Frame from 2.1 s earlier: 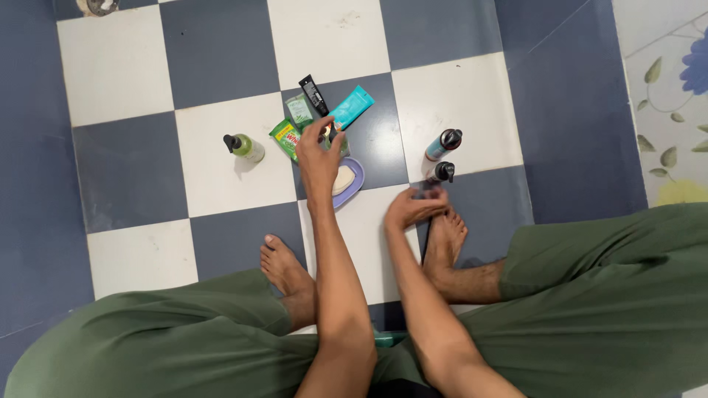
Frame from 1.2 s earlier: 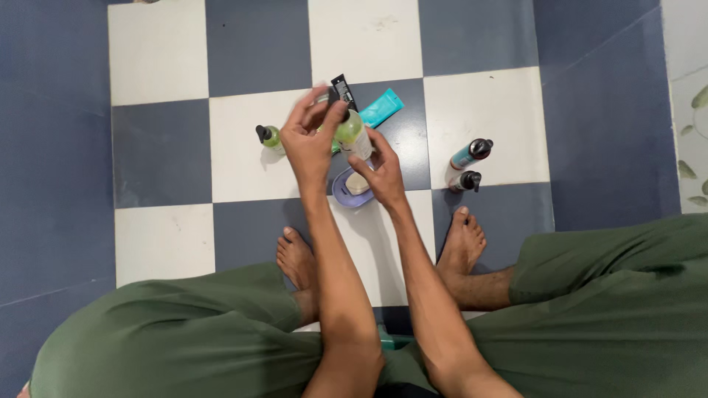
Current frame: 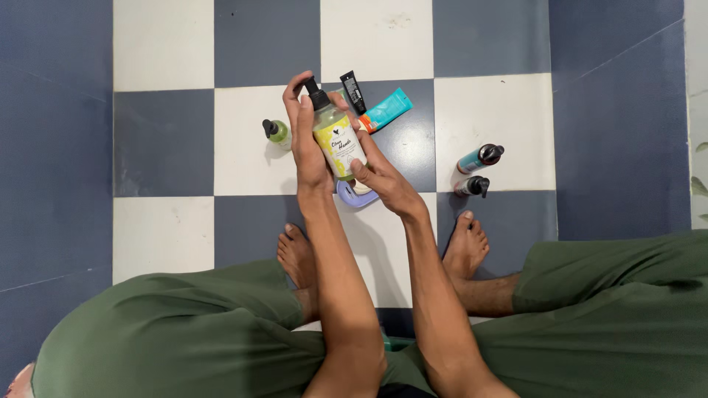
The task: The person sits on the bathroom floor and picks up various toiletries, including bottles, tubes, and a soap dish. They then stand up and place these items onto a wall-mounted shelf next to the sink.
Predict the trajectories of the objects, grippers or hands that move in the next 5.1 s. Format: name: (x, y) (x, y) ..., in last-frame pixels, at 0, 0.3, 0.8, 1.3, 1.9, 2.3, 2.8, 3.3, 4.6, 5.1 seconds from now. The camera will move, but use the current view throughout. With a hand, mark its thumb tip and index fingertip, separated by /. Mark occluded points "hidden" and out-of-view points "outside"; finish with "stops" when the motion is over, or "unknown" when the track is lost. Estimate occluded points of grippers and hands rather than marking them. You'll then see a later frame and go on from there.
yellow-green pump bottle: (336, 138) (337, 140) (342, 138) (343, 134) (352, 122) (347, 137) (345, 153) (356, 139) (403, 130) (581, 121)
left hand: (304, 96)/(309, 74) (305, 96)/(310, 72) (313, 97)/(316, 72) (310, 93)/(317, 64) (328, 93)/(323, 60) (297, 96)/(324, 73) (290, 97)/(330, 84) (320, 95)/(321, 78) (408, 134)/(408, 104) (475, 136)/(470, 89)
right hand: (353, 161)/(348, 124) (344, 170)/(353, 115) (343, 166)/(350, 118) (341, 163)/(351, 122) (342, 154)/(365, 104) (341, 167)/(351, 120) (367, 178)/(340, 143) (348, 163)/(358, 120) (385, 138)/(402, 105) (532, 121)/(577, 107)

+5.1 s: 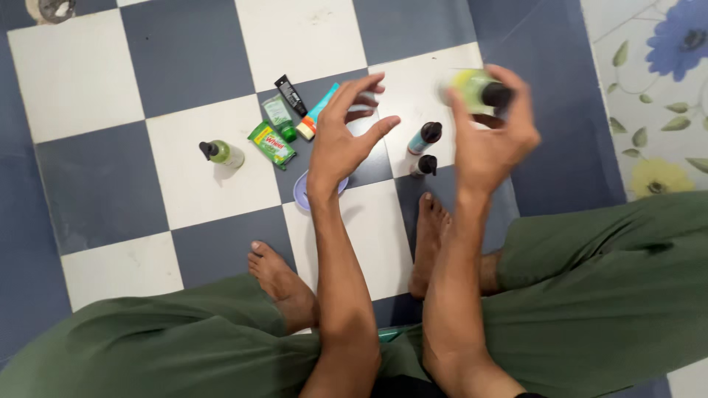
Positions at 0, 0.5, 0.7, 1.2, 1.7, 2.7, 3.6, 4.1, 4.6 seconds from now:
yellow-green pump bottle: (476, 92) (458, 150) (453, 151) (448, 154) stops
teal tube: (319, 112) (319, 112) (319, 112) (319, 112) (319, 112) (332, 102) (412, 139) (519, 110) (454, 116)
left hand: (396, 122)/(380, 77) (403, 137)/(396, 129) (411, 141)/(405, 137) (333, 132)/(330, 125) (321, 140)/(308, 123) (305, 142)/(316, 131) (424, 114)/(439, 115) (433, 85)/(436, 87) (375, 87)/(385, 91)
right hand: (447, 97)/(483, 76) (447, 146)/(465, 136) (441, 151)/(458, 139) (451, 165)/(472, 135) (343, 140)/(343, 122) (327, 112)/(315, 101) (443, 110)/(445, 107) (535, 108)/(539, 104) (467, 109)/(471, 105)

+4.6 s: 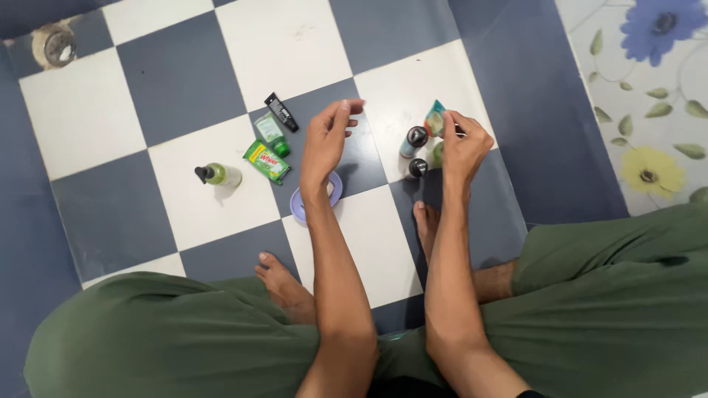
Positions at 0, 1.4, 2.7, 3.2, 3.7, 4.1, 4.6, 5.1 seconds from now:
green Wheel soap packet: (268, 163) (268, 163) (265, 147) (344, 101) (400, 99) (417, 103) (358, 150) (390, 166)
left hand: (348, 102)/(361, 103) (262, 178)/(266, 181) (226, 156)/(247, 152) (293, 102)/(319, 94) (352, 90)/(380, 92) (376, 84)/(400, 87) (334, 134)/(335, 134) (379, 150)/(379, 148)
right hand: (448, 112)/(452, 107) (273, 176)/(276, 163) (267, 164)/(272, 146) (340, 138)/(361, 80) (427, 101)/(428, 81) (442, 101)/(437, 89) (355, 160)/(373, 150) (379, 187)/(401, 177)

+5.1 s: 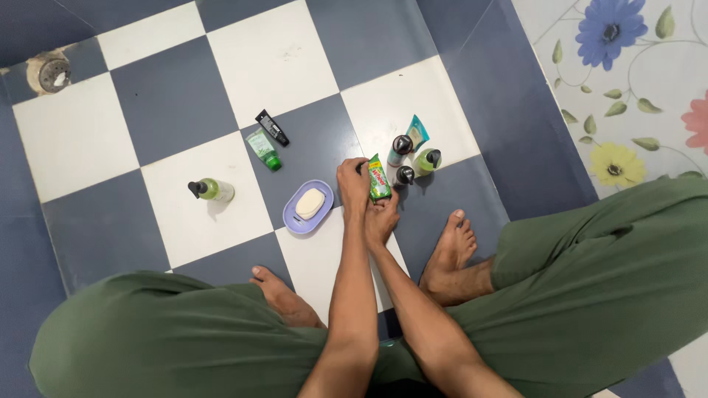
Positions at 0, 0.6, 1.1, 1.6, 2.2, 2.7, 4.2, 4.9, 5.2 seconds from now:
light green tube: (263, 148) (263, 148) (263, 148) (268, 151) (252, 151) (297, 124) (465, 158) (440, 189) (438, 183)
left hand: (365, 163)/(365, 161) (359, 168)/(359, 163) (302, 160)/(306, 155) (227, 201)/(235, 197) (223, 181)/(236, 171) (255, 134)/(294, 119) (369, 110)/(383, 114) (322, 123)/(335, 122) (291, 139)/(305, 137)
right hand: (367, 198)/(389, 187) (362, 199)/(387, 189) (303, 181)/(307, 173) (256, 171)/(252, 157) (243, 171)/(257, 150) (288, 164)/(300, 137) (480, 153)/(487, 150) (441, 184)/(456, 184) (432, 153)/(449, 151)

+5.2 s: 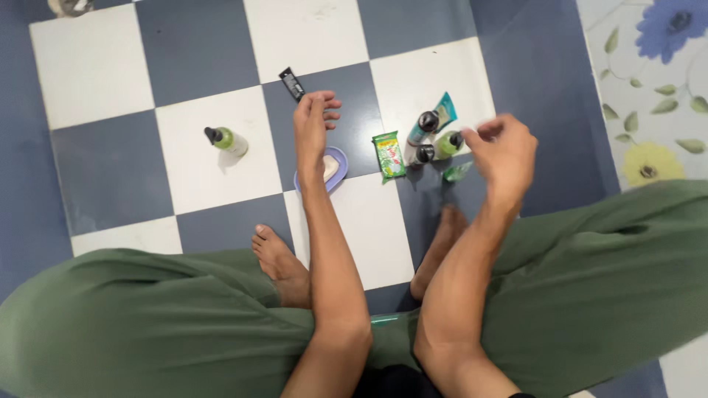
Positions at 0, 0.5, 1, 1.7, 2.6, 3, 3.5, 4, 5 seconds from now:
small black tube: (292, 84) (292, 84) (280, 99) (381, 117) (427, 174) (423, 173) (420, 179) stops
purple soap dish with soap: (325, 171) (325, 171) (325, 171) (325, 171) (325, 171) (325, 171) (325, 171) (318, 168) (334, 153)
left hand: (319, 95)/(333, 97) (284, 135)/(288, 133) (257, 133)/(255, 131) (377, 119)/(382, 116) (394, 172)/(384, 129) (395, 168)/(386, 135) (335, 152)/(328, 134) (277, 160)/(273, 161) (287, 144)/(287, 144)
right hand: (461, 131)/(478, 132) (296, 114)/(305, 98) (278, 110)/(283, 105) (362, 139)/(365, 129) (421, 176)/(429, 171) (416, 187)/(428, 182) (348, 194)/(362, 198) (332, 168)/(339, 176) (330, 170)/(327, 163)

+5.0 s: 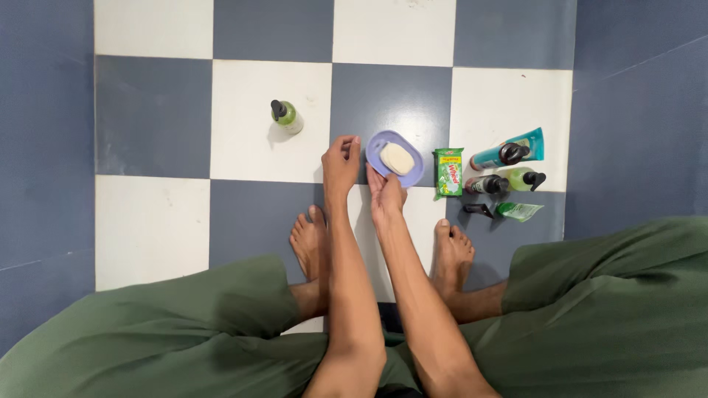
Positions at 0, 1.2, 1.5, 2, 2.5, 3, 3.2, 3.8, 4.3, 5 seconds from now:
yellow-green pump bottle: (287, 116) (322, 136) (348, 194) (321, 214) (205, 60) hidden hidden hidden hidden hidden
left hand: (356, 141)/(354, 140) (332, 127)/(310, 117) (364, 174)/(340, 174) (274, 170)/(286, 179) (100, 36)/(158, 20) unknown
right hand: (387, 176)/(383, 167) (338, 148)/(344, 129) (358, 179)/(351, 165) (321, 226)/(328, 194) (154, 84)/outside unknown

